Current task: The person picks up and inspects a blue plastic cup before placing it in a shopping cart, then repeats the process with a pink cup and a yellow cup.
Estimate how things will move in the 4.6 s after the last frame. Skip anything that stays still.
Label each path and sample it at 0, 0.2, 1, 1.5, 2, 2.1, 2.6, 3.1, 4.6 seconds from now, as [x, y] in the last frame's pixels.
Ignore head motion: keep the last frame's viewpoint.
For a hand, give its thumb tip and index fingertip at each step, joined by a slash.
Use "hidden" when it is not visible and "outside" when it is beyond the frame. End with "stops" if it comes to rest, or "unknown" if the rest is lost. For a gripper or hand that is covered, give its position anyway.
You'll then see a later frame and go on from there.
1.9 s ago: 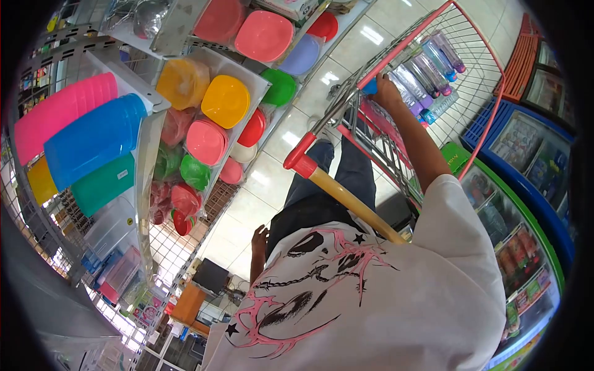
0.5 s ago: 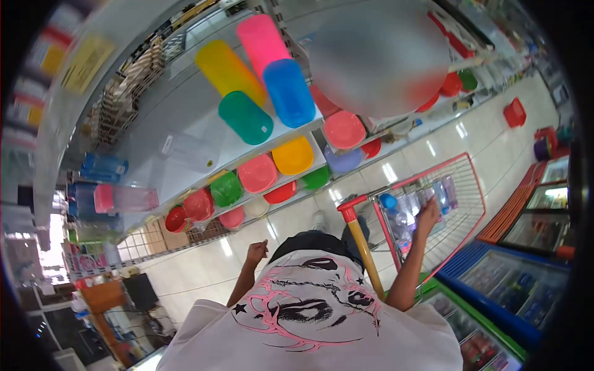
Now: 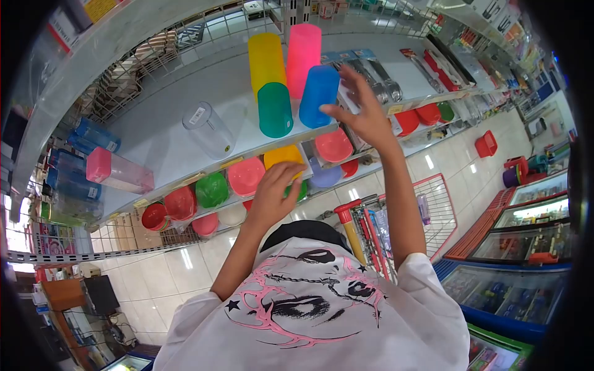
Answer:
blue plastic cup: [319, 95] [317, 95] [319, 90] [317, 92] [356, 47] [361, 58] [339, 77] [346, 90] [337, 197]
left hand: [296, 182]/[300, 167] [328, 165]/[327, 138] [342, 158]/[328, 117] [339, 159]/[328, 118] [339, 156]/[324, 118] [339, 156]/[325, 119] [337, 159]/[329, 120] [337, 154]/[327, 117] [311, 227]/[304, 177]
right hand: [331, 106]/[344, 73] [313, 102]/[327, 68] [312, 91]/[325, 61] [312, 93]/[324, 62] [359, 39]/[370, 23] [368, 48]/[370, 43] [344, 55]/[346, 55] [362, 64]/[348, 67] [362, 176]/[337, 171]

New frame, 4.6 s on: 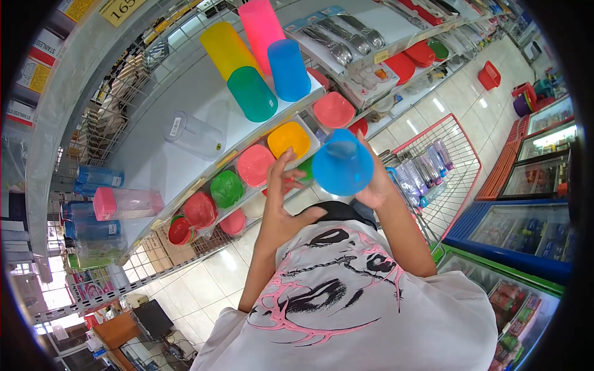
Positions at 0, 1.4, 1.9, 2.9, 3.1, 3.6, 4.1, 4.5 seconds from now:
blue plastic cup: [343, 164] [395, 152] [411, 166] [389, 169] stops
blue plastic cup: [289, 70] [289, 70] [289, 70] [289, 70] [289, 70] [289, 70] [321, 52] [353, 141]
left hand: [315, 205]/[297, 153] [300, 181]/[306, 175] [298, 203]/[293, 195] [285, 224]/[283, 227] [284, 223]/[283, 232] [294, 171]/[294, 166] [296, 155]/[279, 128] [338, 179]/[313, 135]
right hand: [361, 135]/[333, 137] [405, 178]/[418, 146] [418, 176]/[417, 159] [389, 180]/[385, 171] [399, 170]/[401, 170] [364, 82]/[375, 60] [307, 65]/[322, 38] [360, 136]/[363, 122]

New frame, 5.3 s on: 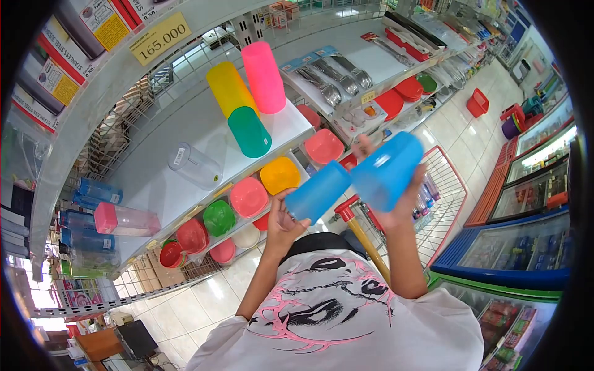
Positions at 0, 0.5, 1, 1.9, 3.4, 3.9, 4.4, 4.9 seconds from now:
blue plastic cup: [387, 171] [331, 115] [274, 84] [343, 187] [416, 203] [381, 197] [376, 197] [377, 204]
blue plastic cup: [317, 193] [306, 155] [288, 114] stops
left hand: [310, 221]/[291, 190] [319, 172]/[285, 142] [311, 175]/[297, 151] [333, 218]/[318, 168] [286, 245]/[281, 237] [272, 276]/[269, 276] [270, 272]/[268, 274] [269, 265]/[270, 264]
right hand: [429, 164]/[388, 135] [346, 121]/[340, 100] [276, 80]/[286, 68] [349, 199]/[357, 166] [415, 207]/[424, 210] [377, 203]/[383, 203] [370, 204]/[379, 201] [392, 194]/[399, 197]

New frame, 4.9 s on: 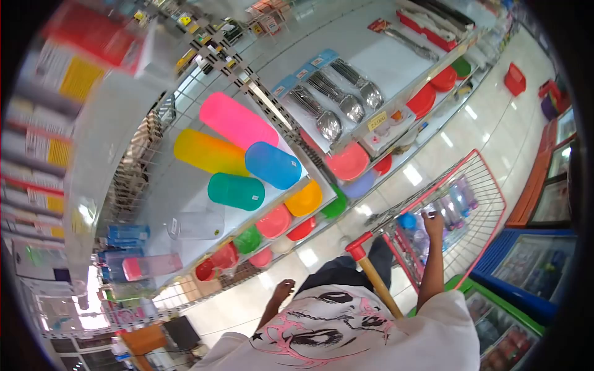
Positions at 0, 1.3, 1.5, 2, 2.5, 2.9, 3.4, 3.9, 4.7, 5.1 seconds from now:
blue plastic cup: [273, 165] [268, 165] [310, 201] [311, 255] [314, 265] [440, 244] [408, 219] [405, 217] [405, 225] [405, 225]
left hand: [293, 282]/[294, 281] [309, 297]/[309, 296] [297, 278]/[299, 277] [284, 278]/[293, 247] [310, 285]/[303, 249] [301, 252]/[304, 243] [289, 294]/[290, 293] [291, 297]/[293, 296] [289, 285]/[290, 293] [297, 279]/[300, 275]
right hand: [421, 212]/[429, 214] [256, 188]/[268, 124] [307, 232]/[310, 143] [326, 264]/[318, 210] [323, 278]/[332, 233] [456, 246]/[464, 229] [412, 227]/[419, 211] [409, 231]/[411, 211] [433, 211]/[436, 218] [301, 212]/[311, 175]

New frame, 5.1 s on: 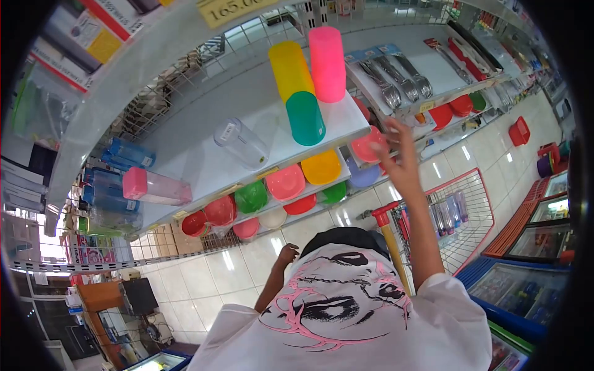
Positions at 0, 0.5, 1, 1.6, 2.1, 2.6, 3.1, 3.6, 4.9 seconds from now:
teal plastic cup: [305, 118] [318, 114] [356, 207] [365, 222] [424, 219] [428, 212] [412, 210] [410, 212] hidden
pink plastic cup: [327, 57] [327, 57] [327, 57] [327, 57] [327, 57] [327, 57] [327, 57] [327, 57] [351, 61]
stack of pink plastic cups: [328, 67] [328, 67] [328, 67] [328, 67] [328, 67] [328, 67] [328, 67] [328, 67] [346, 74]
left hand: [295, 250]/[298, 247] [297, 235]/[299, 226] [358, 232]/[347, 191] [346, 227]/[356, 210] [336, 205]/[358, 217] [287, 249]/[287, 251] [273, 274]/[276, 275] [279, 275]/[281, 277] [319, 200]/[325, 191]
right hand: [377, 147]/[392, 119] [316, 131]/[332, 98] [374, 197]/[367, 186] [384, 219]/[378, 192] [428, 234]/[445, 204] [428, 213]/[443, 207] [411, 221]/[420, 206] [406, 221]/[416, 206] [334, 84]/[345, 61]

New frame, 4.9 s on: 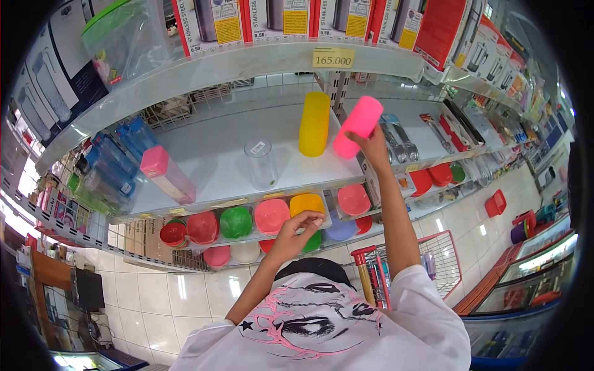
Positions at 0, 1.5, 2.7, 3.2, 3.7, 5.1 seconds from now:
pink plastic cup: [362, 121] [447, 218] [412, 256] [408, 294] [406, 327] [407, 270]
stack of pink plastic cups: [356, 130] [342, 165] [321, 150] stops
left hand: [319, 222]/[323, 216] [343, 193]/[322, 162] [334, 193]/[316, 163] [393, 296]/[392, 275] [398, 327]/[389, 309] [303, 335]/[295, 328]
right hand: [346, 135]/[358, 119] [468, 217]/[459, 204] [432, 258]/[419, 249] [422, 298]/[420, 287] [411, 339]/[416, 315] [407, 278]/[413, 263]

